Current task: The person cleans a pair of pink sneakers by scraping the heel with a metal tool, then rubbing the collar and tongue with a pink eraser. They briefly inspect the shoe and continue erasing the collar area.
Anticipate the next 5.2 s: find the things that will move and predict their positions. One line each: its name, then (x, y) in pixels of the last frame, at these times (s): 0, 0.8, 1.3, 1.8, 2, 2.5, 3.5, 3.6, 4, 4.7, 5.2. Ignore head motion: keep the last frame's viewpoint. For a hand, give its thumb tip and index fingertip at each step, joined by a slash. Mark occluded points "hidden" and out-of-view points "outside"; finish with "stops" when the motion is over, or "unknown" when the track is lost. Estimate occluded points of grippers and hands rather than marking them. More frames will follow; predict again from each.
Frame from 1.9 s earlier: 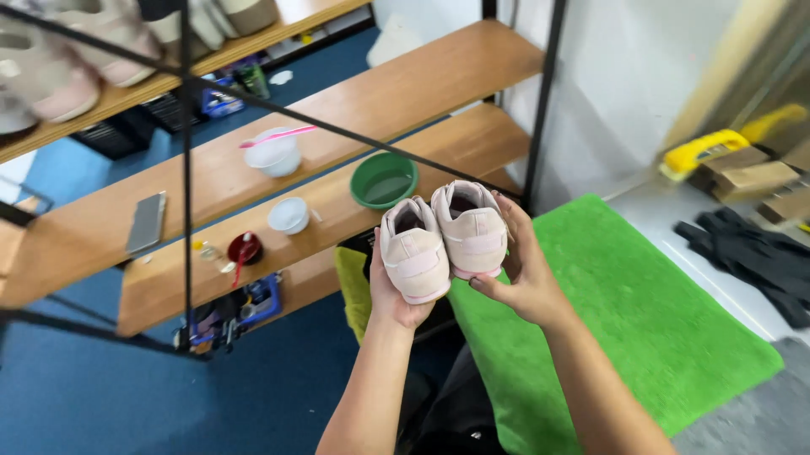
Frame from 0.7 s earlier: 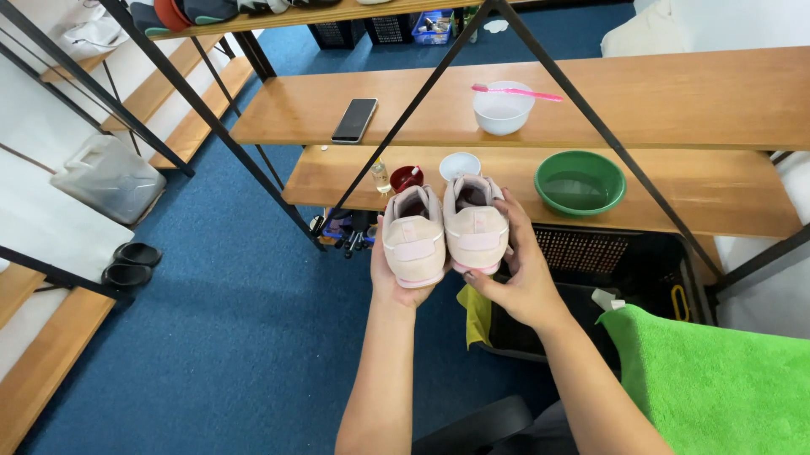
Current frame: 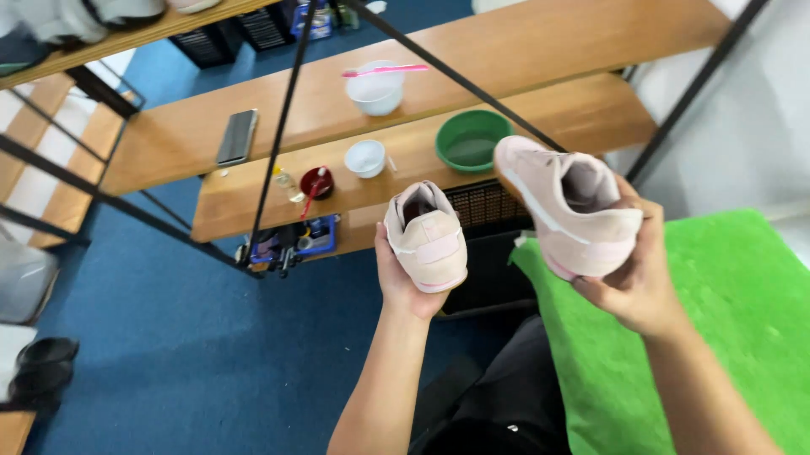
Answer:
pink sneaker with white stripe: (425, 236) (750, 437) outside outside outside outside outside outside outside outside outside
pink sneaker with white stripe: (570, 209) (740, 290) stops
left hand: (382, 217)/(425, 201) (673, 446)/(683, 439) outside outside outside outside outside outside outside outside outside
right hand: (570, 282)/(611, 216) outside outside outside outside outside outside outside outside outside outside

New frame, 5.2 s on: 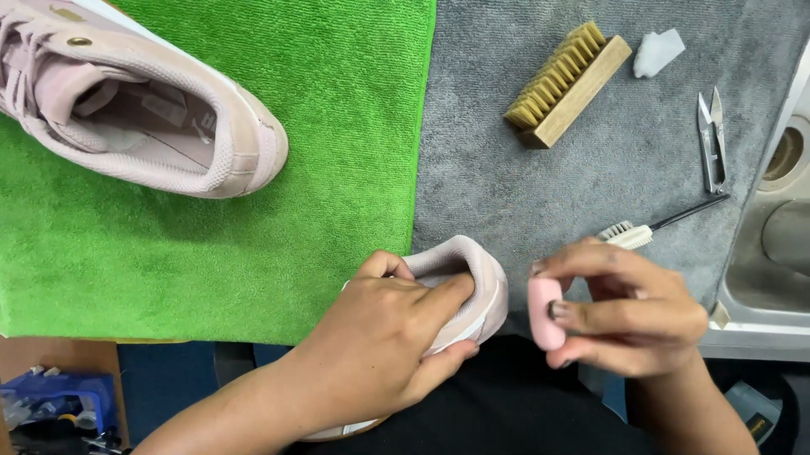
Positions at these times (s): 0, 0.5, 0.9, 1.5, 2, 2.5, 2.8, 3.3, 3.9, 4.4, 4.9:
pink eraser: (545, 313) (494, 314) (517, 259) (523, 244) (500, 280) (490, 324) (509, 289) (495, 244) (489, 223) (524, 269) (499, 301)
left hand: (475, 351)/(470, 303) (473, 344)/(474, 294) (473, 341)/(467, 299) (472, 343)/(477, 287) (474, 344)/(486, 290) (470, 345)/(477, 292) (472, 343)/(474, 299) (475, 346)/(481, 287) (477, 346)/(473, 292) stops
right hand: (552, 369)/(553, 325) (500, 342)/(518, 315) (507, 306)/(523, 285) (509, 296)/(527, 272) (495, 320)/(509, 291) (489, 333)/(502, 302) (494, 315)/(517, 292) (499, 278)/(502, 252) (485, 249)/(488, 232) (532, 319)/(523, 283) (512, 340)/(511, 300)

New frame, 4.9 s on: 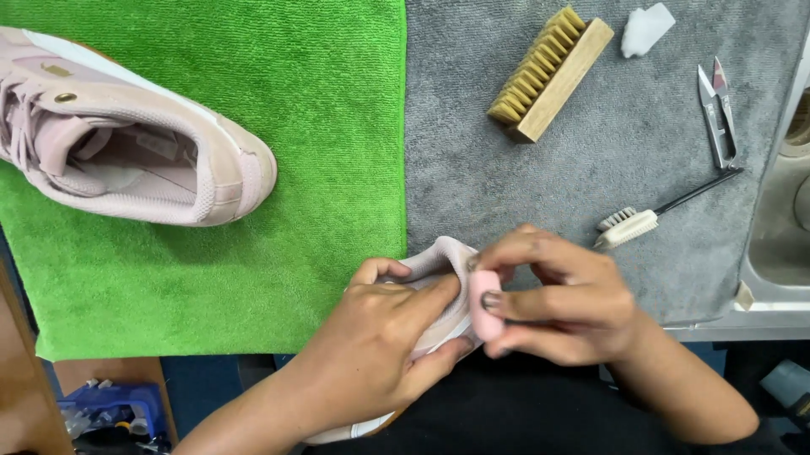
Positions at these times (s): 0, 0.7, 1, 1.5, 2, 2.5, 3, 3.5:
pink eraser: (486, 305) (506, 330) (484, 256) (498, 263) (494, 261) (471, 303) (484, 276) (474, 215)
left hand: (466, 343)/(462, 292) (465, 343)/(460, 289) (464, 343)/(460, 285) (462, 341)/(458, 287) (462, 344)/(456, 311) (463, 345)/(463, 308) (465, 341)/(467, 289) (463, 340)/(457, 288)
right hand: (502, 343)/(499, 303) (516, 362)/(514, 320) (490, 292)/(490, 265) (486, 292)/(498, 260) (479, 309)/(487, 287) (464, 332)/(476, 307) (487, 297)/(493, 270) (469, 233)/(477, 214)

